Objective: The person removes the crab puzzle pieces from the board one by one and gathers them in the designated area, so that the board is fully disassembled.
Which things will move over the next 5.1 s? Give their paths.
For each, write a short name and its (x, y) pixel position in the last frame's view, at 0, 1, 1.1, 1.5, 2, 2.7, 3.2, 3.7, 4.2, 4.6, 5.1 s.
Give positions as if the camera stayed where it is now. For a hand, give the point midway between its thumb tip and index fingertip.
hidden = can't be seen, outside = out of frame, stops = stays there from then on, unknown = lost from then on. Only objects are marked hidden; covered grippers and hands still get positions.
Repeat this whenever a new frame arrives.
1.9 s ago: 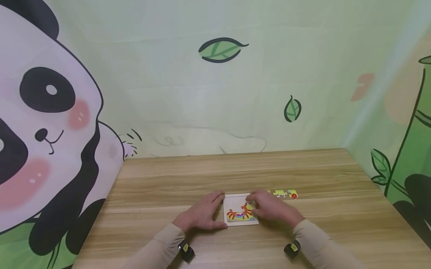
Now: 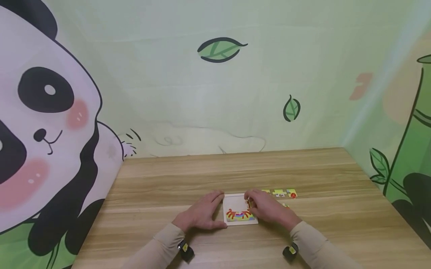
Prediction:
yellow puzzle piece with red-orange patch: (250, 203) (257, 199) (259, 200) (267, 199) (274, 201) (282, 201) (288, 202) (294, 205) (297, 206) stops
right hand: (243, 199) (249, 196) (251, 196) (258, 197) (264, 197) (272, 197) (278, 198) (282, 199) (285, 201) stops

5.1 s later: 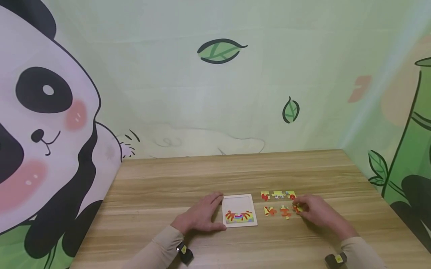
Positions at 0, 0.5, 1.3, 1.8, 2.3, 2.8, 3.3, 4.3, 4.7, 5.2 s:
right hand: (287, 204) (288, 206) (286, 206) (279, 201) (265, 202) (250, 204) (237, 206) (227, 210) stops

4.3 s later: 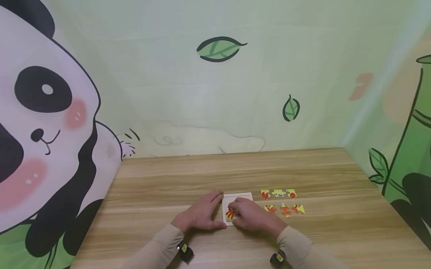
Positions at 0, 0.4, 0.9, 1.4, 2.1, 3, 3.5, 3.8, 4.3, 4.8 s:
yellow corner puzzle piece with red crab legs: (230, 215) (230, 215) (231, 216) (230, 215) (231, 214) (233, 212) (235, 211) (240, 210) (249, 211) (258, 214)
right hand: (227, 208) (226, 208) (226, 209) (226, 209) (226, 211) (227, 209) (228, 208) (232, 206) (242, 208) (250, 210)

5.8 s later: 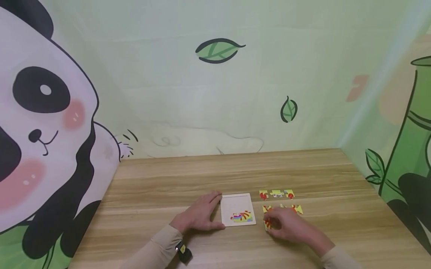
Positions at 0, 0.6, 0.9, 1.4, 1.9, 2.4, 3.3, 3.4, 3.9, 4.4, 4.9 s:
right hand: (259, 220) (263, 221) (264, 221) (265, 222) (264, 222) (264, 223) (265, 222) (264, 221) (255, 214) (244, 210) (238, 210)

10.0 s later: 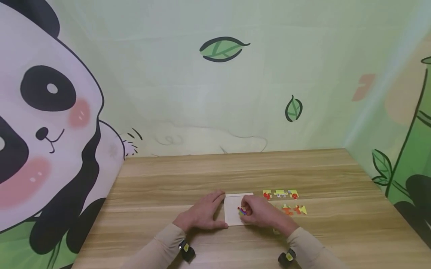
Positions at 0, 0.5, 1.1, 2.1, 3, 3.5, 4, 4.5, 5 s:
puzzle piece with purple and blue stripes: (244, 211) (247, 209) (258, 209) (271, 210) (282, 213) (286, 216) (290, 219) (292, 223) (293, 226)
right hand: (238, 207) (241, 206) (252, 205) (262, 206) (272, 209) (276, 211) (280, 213) (281, 218) (283, 222)

